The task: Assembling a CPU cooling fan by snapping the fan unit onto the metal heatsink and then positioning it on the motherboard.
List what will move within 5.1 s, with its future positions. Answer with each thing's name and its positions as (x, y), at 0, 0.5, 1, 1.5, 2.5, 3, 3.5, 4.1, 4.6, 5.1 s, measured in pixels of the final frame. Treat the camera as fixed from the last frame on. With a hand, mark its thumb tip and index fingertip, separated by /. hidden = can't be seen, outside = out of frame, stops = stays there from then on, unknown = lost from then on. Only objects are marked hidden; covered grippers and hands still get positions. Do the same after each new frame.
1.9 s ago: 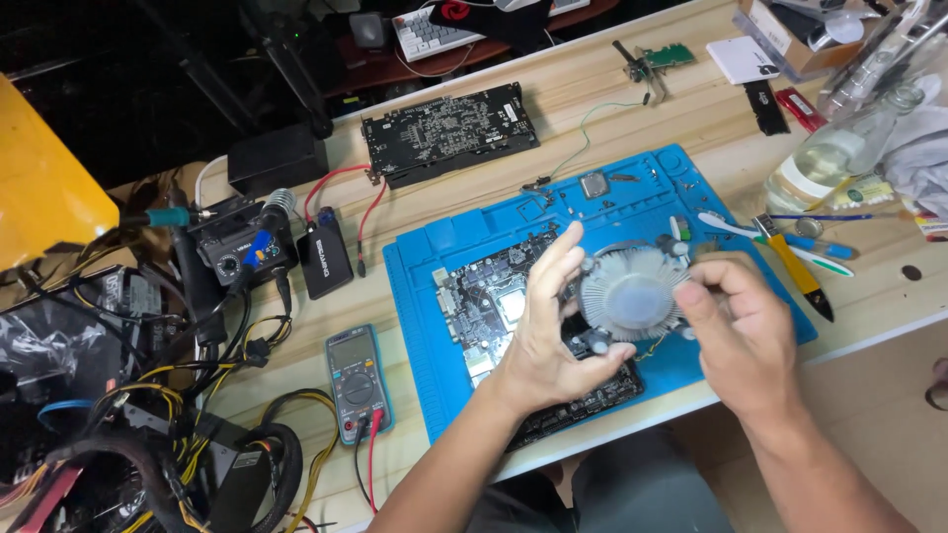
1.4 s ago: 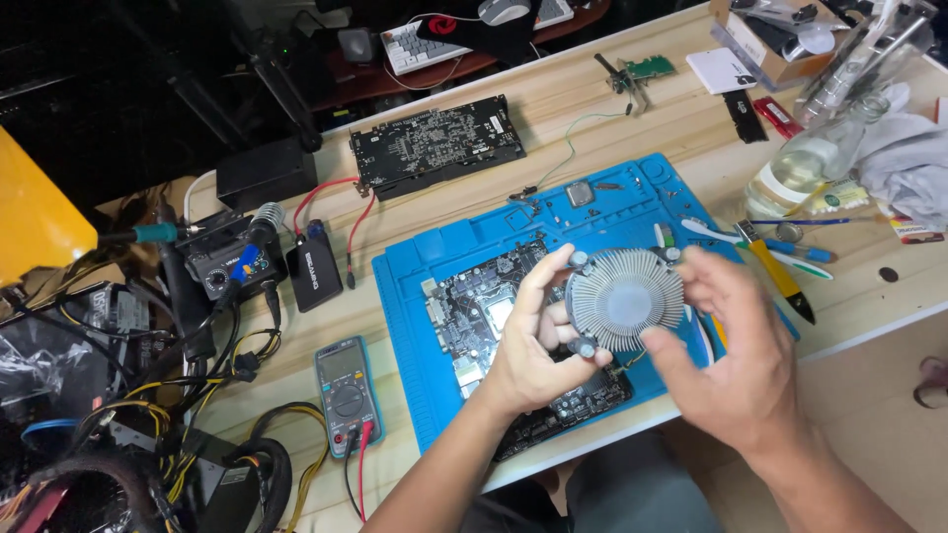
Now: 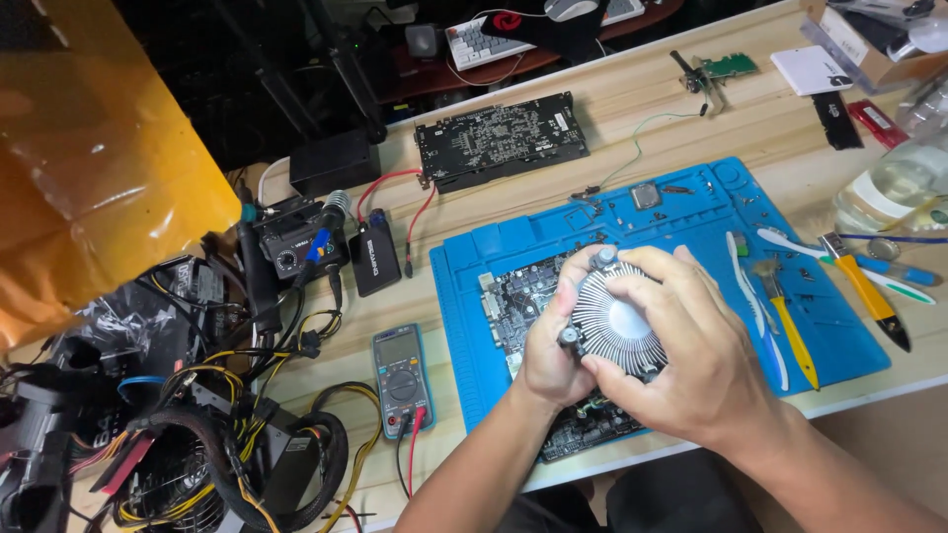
round CPU cooler with fan and heatsink: (622, 320) (605, 307) (658, 341) (668, 347) (681, 352) (682, 326) (685, 334) (688, 344) (710, 359) (714, 372)
left hand: (569, 281)/(603, 254) (550, 283)/(583, 250) (606, 293)/(629, 268) (673, 343)/(665, 300) (676, 348)/(676, 310) (664, 327)/(649, 280) (630, 313)/(653, 272) (648, 322)/(660, 304) (661, 333)/(676, 319) (657, 349)/(672, 330)
right hand: (589, 359)/(612, 284) (709, 319)/(703, 263) (722, 313)/(701, 295) (718, 305)/(698, 297) (714, 304)/(699, 298) (708, 332)/(713, 275) (706, 316)/(685, 283) (689, 351)/(689, 294) (669, 371)/(693, 308) (669, 391)/(688, 321)

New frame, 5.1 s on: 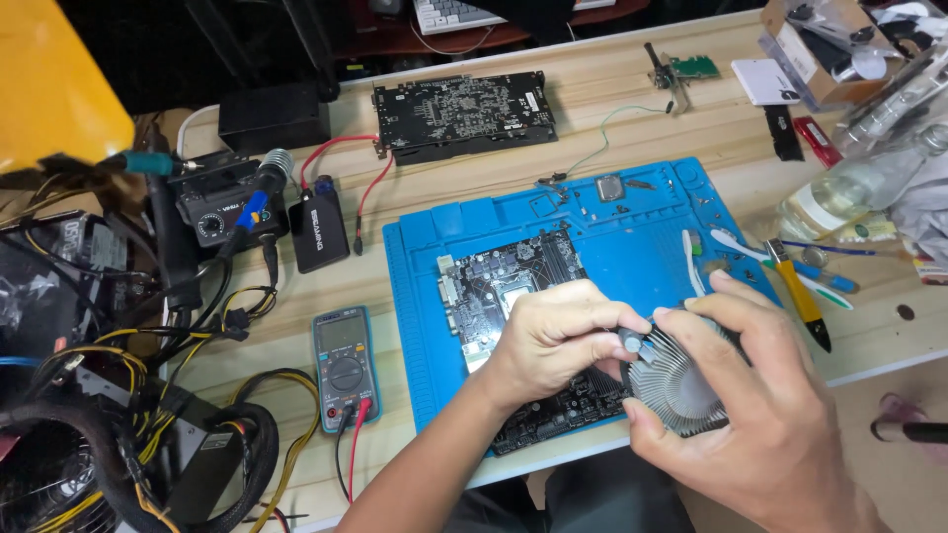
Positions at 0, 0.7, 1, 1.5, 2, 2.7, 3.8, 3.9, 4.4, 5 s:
round CPU cooler with fan and heatsink: (683, 373) (680, 366) (678, 359) (679, 337) (662, 333) (661, 316) (654, 324) (653, 325) (643, 326) (643, 297)
left hand: (625, 347)/(642, 328) (621, 341)/(642, 323) (621, 331)/(640, 319) (624, 334)/(635, 262) (632, 333)/(640, 289) (621, 316)/(619, 268) (629, 320)/(627, 279) (626, 317)/(624, 281) (617, 307)/(625, 280) (618, 306)/(607, 255)
right hand: (637, 391)/(664, 320) (647, 380)/(664, 306) (645, 376)/(662, 297) (675, 342)/(691, 287) (650, 328)/(667, 286) (671, 306)/(687, 241) (646, 322)/(654, 280) (645, 321)/(650, 277) (639, 313)/(638, 279) (663, 305)/(681, 245)

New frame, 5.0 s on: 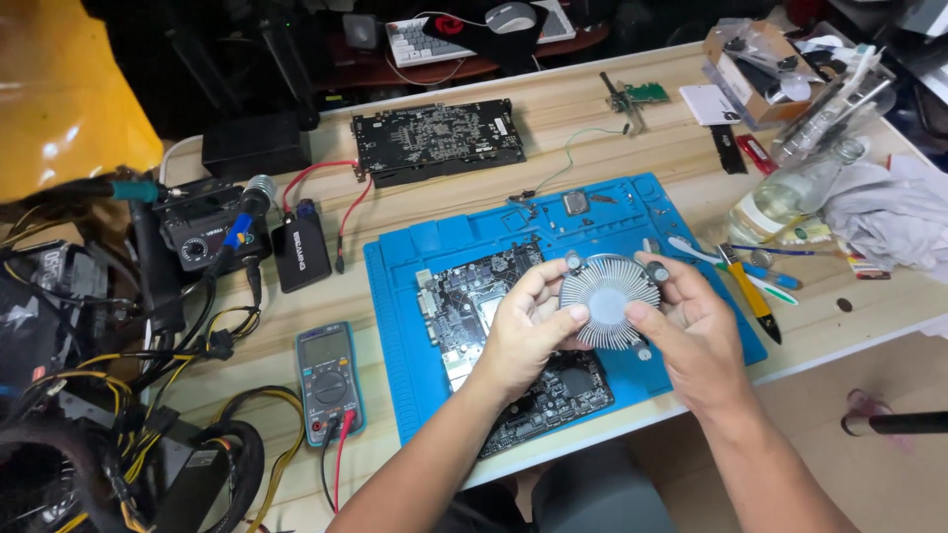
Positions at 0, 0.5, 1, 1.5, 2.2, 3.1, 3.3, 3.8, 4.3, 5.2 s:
round CPU cooler with fan and heatsink: (609, 301) (600, 295) (603, 292) (626, 273) (577, 302) (571, 301) (564, 295) (571, 305) (571, 317) (579, 308)
left hand: (586, 310)/(575, 264) (576, 302)/(563, 260) (574, 299)/(567, 257) (568, 291)/(546, 262) (524, 272)/(578, 282) (517, 270)/(569, 279) (510, 264)/(577, 264) (522, 283)/(555, 294) (522, 302)/(560, 305) (532, 295)/(576, 290)
right hand: (627, 307)/(641, 252) (641, 305)/(636, 260) (644, 300)/(641, 258) (661, 310)/(688, 270) (604, 364)/(623, 326) (601, 373)/(626, 311) (620, 380)/(621, 364) (598, 378)/(620, 321) (599, 383)/(623, 323) (621, 370)/(643, 313)

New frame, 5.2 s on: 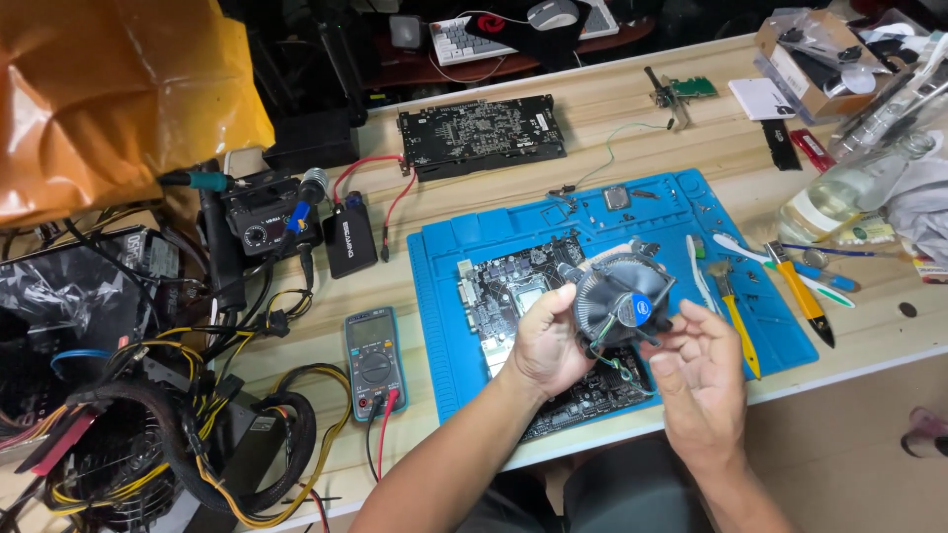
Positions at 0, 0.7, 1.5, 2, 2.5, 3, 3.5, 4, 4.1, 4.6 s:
round CPU cooler with fan and heatsink: (621, 299) (694, 352) (638, 442) (657, 469) (649, 529) (670, 526) (668, 442) (690, 292) stops
left hand: (573, 286)/(618, 282) (681, 370)/(687, 318) (637, 462)/(621, 396) (655, 510)/(643, 421) (655, 529)/(628, 501) outside/(648, 506) (642, 516)/(616, 426) (511, 328)/(458, 308) (504, 312)/(456, 300) (496, 304)/(477, 295)
right hand: (663, 361)/(687, 306) (707, 390)/(706, 342) (702, 455)/(694, 450) (695, 489)/(684, 423) outside/(668, 493) outside/(700, 478) (690, 483)/(677, 426) (698, 322)/(712, 285) stops

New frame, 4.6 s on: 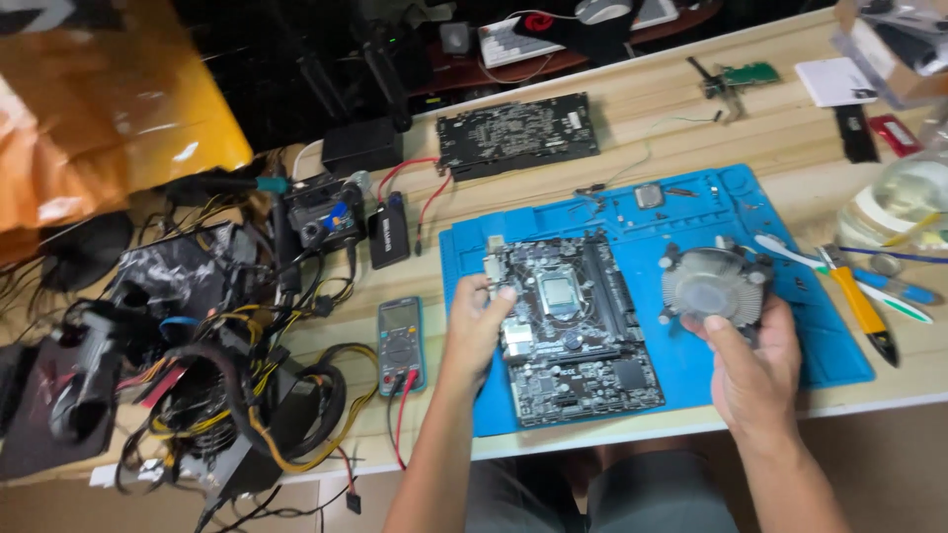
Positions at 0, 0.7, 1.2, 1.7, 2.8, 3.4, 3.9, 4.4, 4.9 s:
round CPU cooler with fan and heatsink: (713, 287) (706, 286) (680, 294) (695, 290) (675, 296) (675, 296) (678, 299) (680, 313) (679, 305)
black motherboard with silver CPU: (560, 296) (550, 288) (547, 293) (544, 282) (535, 286) (539, 288) (538, 291) (540, 294) (542, 299)
left hand: (510, 292)/(496, 283) (486, 296)/(477, 277) (483, 289)/(475, 279) (479, 292)/(472, 278) (473, 289)/(465, 276) (466, 293)/(460, 276) (469, 303)/(461, 277) (474, 306)/(466, 281) (471, 317)/(464, 284)
right hand: (714, 319)/(733, 285) (717, 318)/(726, 278) (720, 307)/(726, 284) (717, 317)/(744, 285) (698, 353)/(727, 320) (699, 347)/(751, 315) (676, 325)/(724, 293) (668, 348)/(729, 308) (678, 338)/(726, 299)

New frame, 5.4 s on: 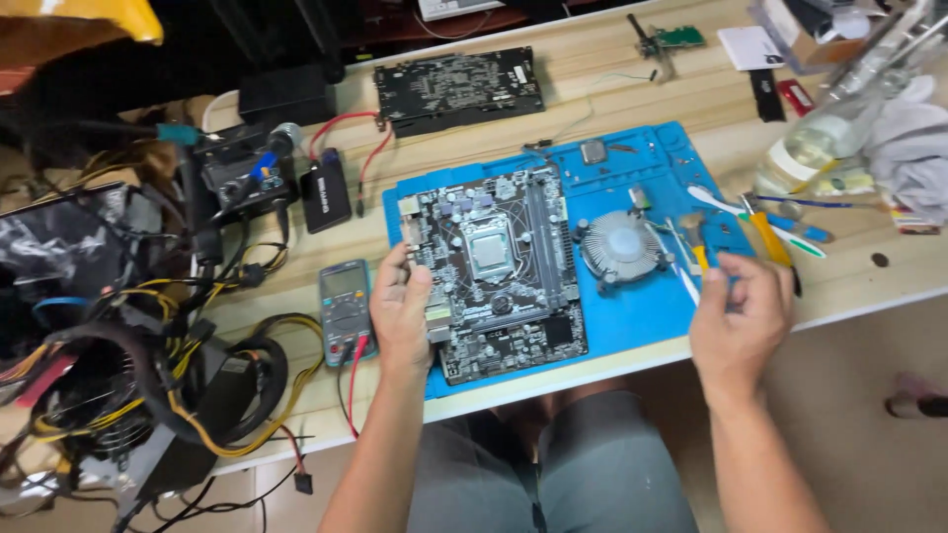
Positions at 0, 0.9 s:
right hand: (716, 269)/(721, 256) (692, 267)/(700, 260)

